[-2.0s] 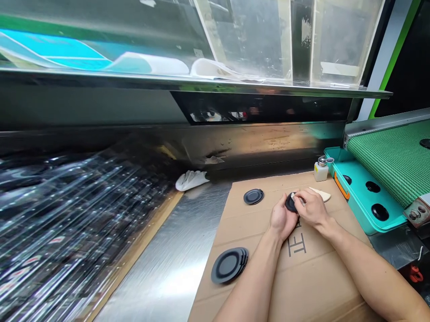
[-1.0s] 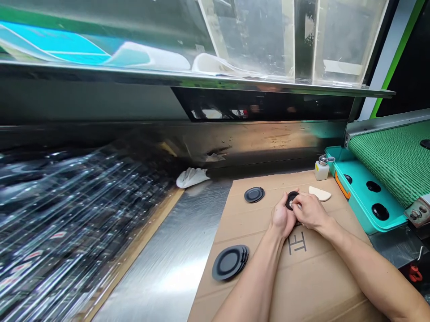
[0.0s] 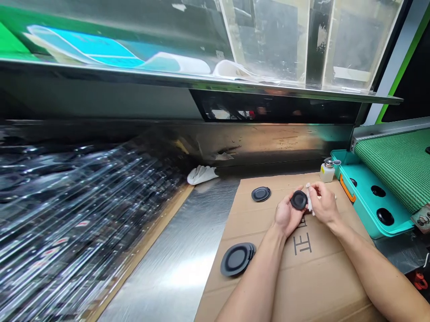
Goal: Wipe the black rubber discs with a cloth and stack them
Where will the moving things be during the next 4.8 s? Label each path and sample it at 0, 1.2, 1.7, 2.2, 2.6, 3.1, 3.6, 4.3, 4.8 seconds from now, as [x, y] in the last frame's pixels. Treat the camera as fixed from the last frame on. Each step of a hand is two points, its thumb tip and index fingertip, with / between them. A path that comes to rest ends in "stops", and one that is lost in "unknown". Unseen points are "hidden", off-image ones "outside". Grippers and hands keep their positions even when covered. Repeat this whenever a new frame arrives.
black rubber disc: [299, 200] [304, 213] [305, 213] [300, 207] [295, 203] [298, 203] [296, 204] [294, 201] [289, 201]
white cloth glove: [310, 199] hidden hidden hidden [312, 214] [305, 205] [299, 197] [311, 214] [320, 228]
cream half-round sponge: [334, 196] [334, 196] [334, 196] [334, 196] [334, 196] [334, 196] [334, 196] [334, 196] [325, 196]
left hand: [294, 191]/[303, 187] [300, 194]/[307, 204] [301, 197]/[307, 203] unknown
right hand: [310, 189]/[308, 190] [305, 203]/[305, 208] [306, 203]/[307, 209] [306, 203]/[308, 209] [304, 195]/[300, 193] [301, 203]/[295, 204] [301, 202]/[296, 203] [302, 203]/[298, 205] [319, 193]/[320, 192]

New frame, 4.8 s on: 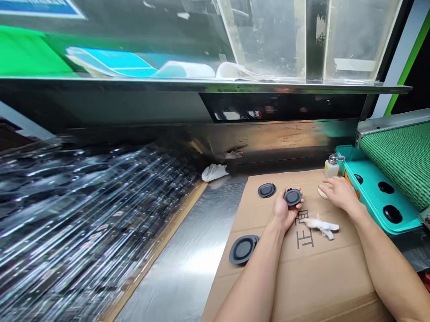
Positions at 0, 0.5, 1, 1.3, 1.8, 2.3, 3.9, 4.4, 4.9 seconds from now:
black rubber disc: [292, 197] [298, 198] [299, 198] [303, 195] [311, 199] [298, 196] hidden [266, 189] [266, 189]
black rubber disc: [392, 214] [392, 214] [392, 214] [392, 214] [392, 214] [392, 214] [392, 214] [373, 201] [348, 183]
cream half-round sponge: [323, 191] [307, 187] [319, 186] [318, 188] [318, 186] [317, 187] [336, 189] [336, 188] [322, 191]
left hand: [287, 188]/[299, 187] [291, 189]/[298, 183] [291, 189]/[296, 183] [311, 194]/[297, 177] [322, 202]/[304, 177] [303, 196]/[297, 187] [320, 180]/[317, 173] unknown
right hand: [322, 190]/[324, 188] [299, 202]/[299, 198] [318, 191]/[319, 189] [317, 191]/[319, 189] [319, 193]/[318, 186] [317, 191]/[319, 187] [315, 193]/[316, 189] [315, 195]/[317, 191] unknown

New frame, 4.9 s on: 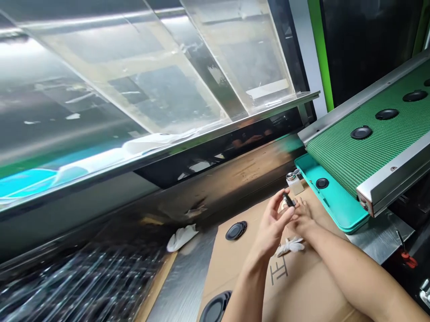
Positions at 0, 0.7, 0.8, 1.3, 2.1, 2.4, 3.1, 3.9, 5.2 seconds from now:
black rubber disc: [288, 200] [254, 227] [255, 232] [257, 223] [258, 226] [259, 227] [265, 229] stops
cream half-round sponge: [274, 216] [250, 232] [252, 225] [249, 235] [266, 223] [253, 238] [272, 209] [270, 233] [267, 220]
left hand: [294, 208]/[288, 191] [254, 223]/[258, 216] [253, 221]/[259, 215] [253, 220]/[260, 212] [258, 224]/[262, 211] [256, 219]/[260, 213] [259, 219]/[266, 209] [261, 217]/[270, 209] [263, 219]/[270, 212]

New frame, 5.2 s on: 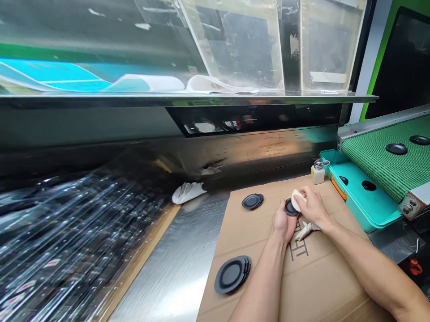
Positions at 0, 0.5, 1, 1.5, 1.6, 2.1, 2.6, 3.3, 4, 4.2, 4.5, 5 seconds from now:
white cloth glove: [306, 231] [306, 231] [306, 231] [306, 231] [306, 231] [306, 231] [306, 236] [297, 195] [308, 199] [298, 199] stops
cream half-round sponge: [296, 199] [297, 198] [305, 195] [304, 204] [300, 205] [306, 195] [328, 199] stops
left hand: [285, 198]/[295, 194] [284, 198]/[294, 191] [284, 198]/[292, 192] [284, 198]/[292, 193] [285, 198]/[293, 194] [285, 198]/[295, 194] [278, 200]/[284, 192] [290, 198]/[297, 191] [289, 197]/[297, 193] stops
right hand: [297, 196]/[298, 195] [296, 199]/[298, 196] [302, 194]/[304, 191] [299, 202]/[297, 200] [298, 201]/[295, 200] [303, 194]/[303, 193] [309, 233]/[305, 231] [297, 200]/[294, 201] [306, 199]/[304, 200] [302, 202]/[300, 201] stops

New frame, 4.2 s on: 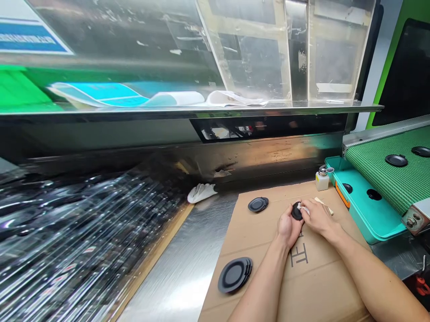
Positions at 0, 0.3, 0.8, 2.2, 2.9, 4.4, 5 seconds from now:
left hand: [292, 203]/[300, 199] [292, 204]/[301, 199] [295, 203]/[303, 199] [295, 202]/[304, 217] [296, 202]/[308, 219] [295, 204]/[306, 216] [293, 203]/[300, 203]

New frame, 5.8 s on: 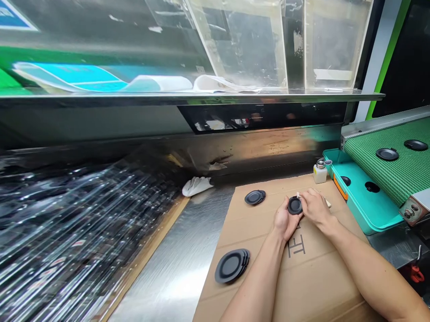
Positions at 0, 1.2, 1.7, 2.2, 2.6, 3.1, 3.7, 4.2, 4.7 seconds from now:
black rubber disc: [295, 206] [291, 205] [291, 203] [283, 202] [284, 202] [289, 203] [292, 201] [297, 203] [290, 212]
white cloth glove: [299, 195] [295, 202] [290, 203] [307, 245] stops
cream half-round sponge: [327, 203] [327, 203] [327, 203] [309, 198] [282, 201] [302, 190] [304, 192] [303, 193] [304, 197]
left hand: [288, 197]/[298, 195] [285, 198]/[294, 193] [285, 197]/[294, 191] [275, 198]/[282, 190] [280, 197]/[288, 190] [281, 196]/[289, 190] [299, 202]/[283, 186] [295, 202]/[291, 196] [297, 210]/[288, 200]
right hand: [301, 198]/[298, 198] [298, 205]/[294, 206] [296, 205]/[292, 208] [302, 203]/[304, 204] [290, 206]/[287, 202] [301, 198]/[299, 198] [307, 199]/[305, 194] stops

